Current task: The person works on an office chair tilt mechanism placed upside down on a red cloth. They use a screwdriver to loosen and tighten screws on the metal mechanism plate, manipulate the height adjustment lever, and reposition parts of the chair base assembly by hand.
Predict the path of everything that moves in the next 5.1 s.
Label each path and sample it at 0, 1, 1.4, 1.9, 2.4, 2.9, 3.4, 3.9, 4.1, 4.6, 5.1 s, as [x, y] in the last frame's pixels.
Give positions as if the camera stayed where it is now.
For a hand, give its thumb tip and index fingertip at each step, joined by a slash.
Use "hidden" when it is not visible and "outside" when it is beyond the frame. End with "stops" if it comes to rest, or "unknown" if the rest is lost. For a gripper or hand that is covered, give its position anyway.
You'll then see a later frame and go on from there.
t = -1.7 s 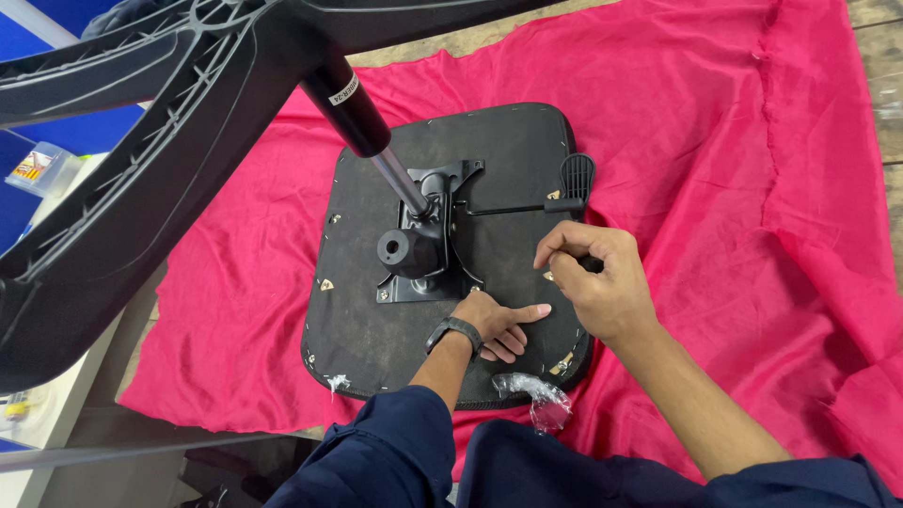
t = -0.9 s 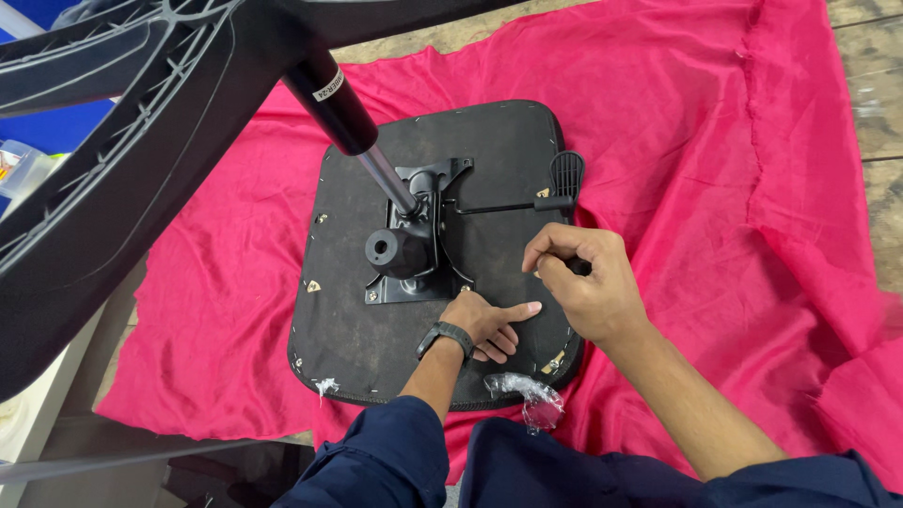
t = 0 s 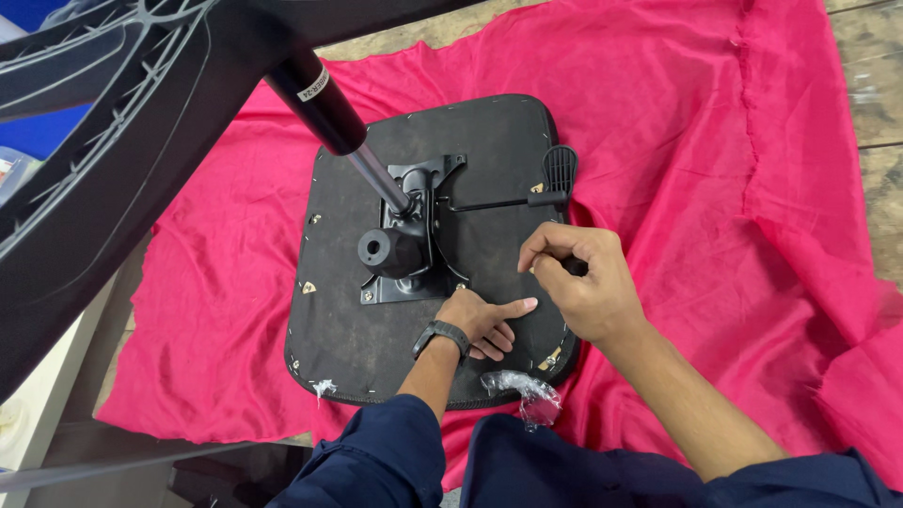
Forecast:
black-handled screwdriver: [573, 265] [585, 257] [573, 267] [587, 260] [587, 257] [561, 267] [587, 251] [590, 268] [566, 262] hidden hidden
right hand: [542, 263]/[531, 271] [553, 253]/[535, 262] [544, 266]/[531, 273] [557, 258]/[539, 267] [556, 253]/[539, 262] [546, 245]/[536, 243] [608, 265]/[610, 236] [590, 241]/[625, 261] [580, 260]/[592, 240] [481, 253]/[504, 271] [524, 165]/[528, 208]

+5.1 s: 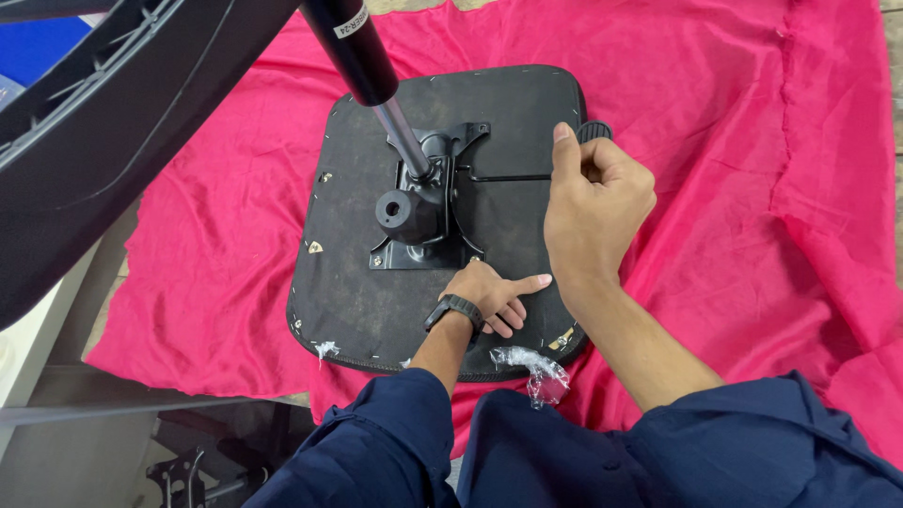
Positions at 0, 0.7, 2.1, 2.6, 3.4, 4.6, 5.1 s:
black-handled screwdriver: hidden hidden hidden hidden [567, 196] [600, 233] [609, 221]
left hand: [550, 278]/[516, 315] [548, 279]/[516, 318] [547, 277]/[514, 317] [550, 280]/[529, 312] [564, 253]/[564, 248] [565, 261]/[566, 240] [576, 269]/[566, 245]
right hand: [567, 127]/[563, 175] [556, 116]/[559, 160] [531, 153]/[545, 202] [507, 179]/[528, 216] [525, 176]/[547, 217] [622, 155]/[614, 202] [601, 166]/[598, 215]

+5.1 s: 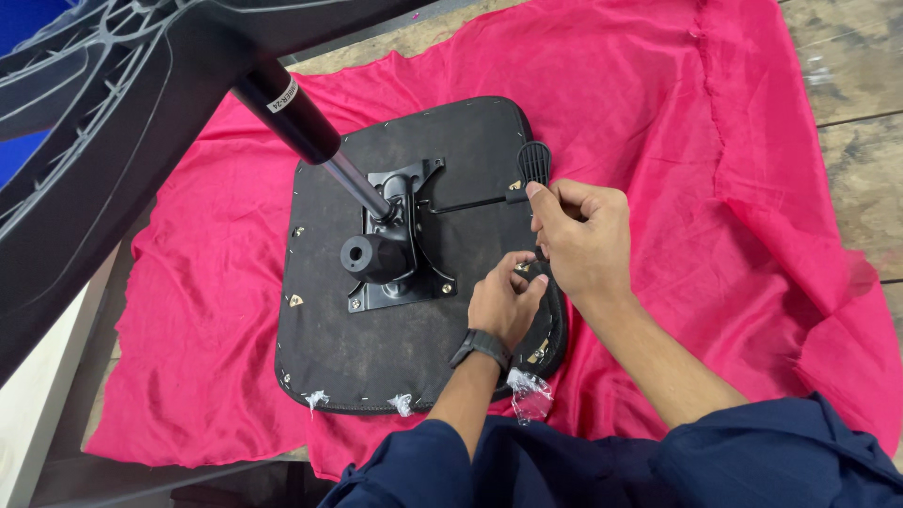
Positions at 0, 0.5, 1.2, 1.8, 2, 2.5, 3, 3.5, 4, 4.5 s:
black-handled screwdriver: [553, 234] [518, 235] [508, 234] [530, 228] [539, 236] [517, 220] [504, 209] [495, 229] [502, 232] [517, 223]
left hand: [543, 281]/[531, 259] [559, 235]/[516, 169] [517, 242]/[532, 191] [580, 199]/[546, 196] [605, 227]/[549, 212] [560, 210]/[543, 197] [529, 190]/[527, 198] [532, 196]/[524, 249] [543, 204]/[527, 257] [553, 194]/[547, 232]
right hand: [536, 186]/[542, 230] [490, 179]/[508, 166] [531, 242]/[518, 217] [527, 268]/[526, 257] [518, 265]/[526, 247] [528, 260]/[526, 248] [530, 270]/[523, 259] [534, 275]/[529, 263] [525, 271]/[529, 257] [514, 272]/[514, 256]

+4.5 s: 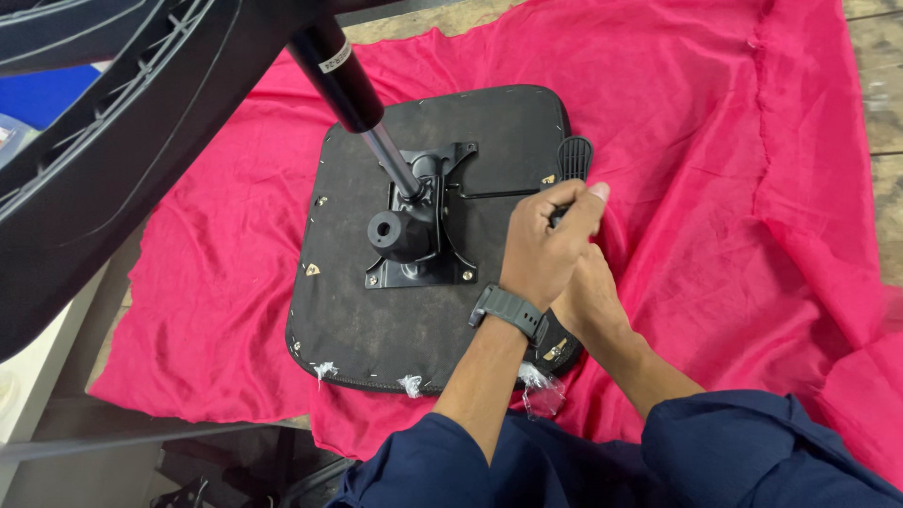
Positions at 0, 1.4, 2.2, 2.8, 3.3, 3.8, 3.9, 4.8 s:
black-handled screwdriver: [557, 217] [579, 227] [568, 203] [558, 222] [552, 203] [544, 210] [542, 211] [527, 224]
left hand: [600, 191]/[587, 229] [625, 215]/[600, 248] [605, 187]/[607, 213] [604, 202]/[583, 243] [590, 175]/[581, 196] [564, 160]/[578, 199] [556, 161]/[568, 204] [567, 192]/[547, 246]
right hand: [539, 268]/[540, 251] [543, 271]/[548, 243] [545, 264]/[544, 239] [540, 272]/[542, 254] [562, 273]/[561, 263] [559, 276]/[558, 266] [558, 271]/[559, 265] [551, 276]/[556, 261]

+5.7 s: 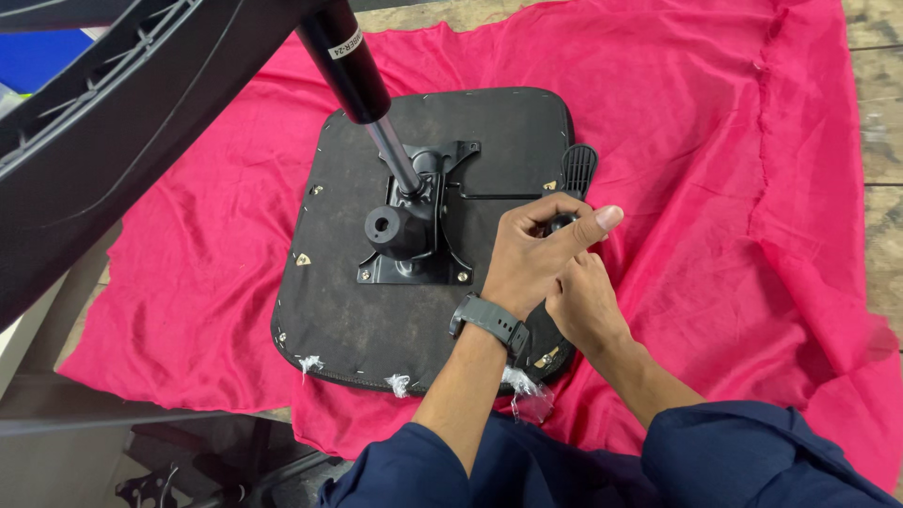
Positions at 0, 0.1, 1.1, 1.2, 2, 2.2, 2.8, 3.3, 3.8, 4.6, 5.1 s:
black-handled screwdriver: [559, 224] [559, 225] [544, 203] [540, 202] [542, 217] [542, 215] [533, 233] [538, 236] [544, 216] [532, 222] [529, 228]
left hand: [610, 217]/[595, 236] [615, 215]/[596, 234] [579, 186]/[578, 206] [576, 185]/[573, 212] [533, 165]/[540, 187] [534, 164]/[547, 190] [502, 183]/[548, 242] [528, 184]/[550, 240] [534, 155]/[554, 214] [560, 175]/[542, 195] [514, 155]/[527, 202]
right hand: [558, 285]/[556, 280] [559, 286]/[555, 279] [550, 276]/[550, 261] [547, 276]/[548, 258] [545, 274]/[541, 261] [545, 274]/[542, 261] [547, 279]/[553, 272] [542, 283]/[551, 269] [542, 286]/[547, 267] [538, 282]/[541, 259] [538, 283]/[539, 259]

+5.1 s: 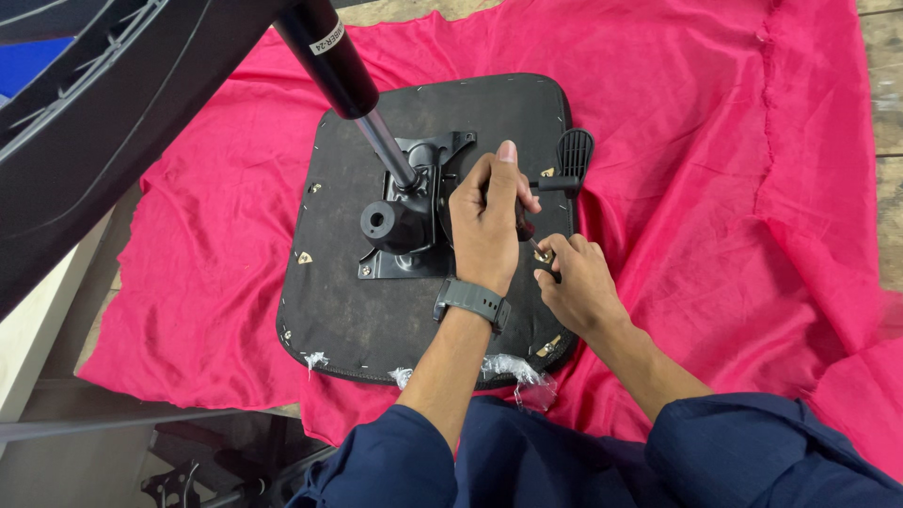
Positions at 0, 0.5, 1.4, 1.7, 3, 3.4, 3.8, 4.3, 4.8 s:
black-handled screwdriver: [523, 223] [541, 211] [598, 240] [578, 239] [512, 212] [514, 210] [517, 208] [530, 212] [521, 205]
left hand: [505, 149]/[521, 196] [566, 172]/[561, 207] [653, 219]/[607, 262] [627, 215]/[597, 250] [540, 170]/[547, 220] [542, 162]/[547, 217] [544, 161]/[552, 212] [495, 128]/[521, 181] [486, 134]/[519, 191]
right hand: [540, 276]/[541, 251] [539, 272]/[544, 269] [607, 231]/[587, 225] [531, 268]/[528, 246] [547, 277]/[548, 256] [545, 277]/[546, 257] [541, 279]/[546, 261] [540, 266]/[544, 241] [530, 269]/[533, 235]

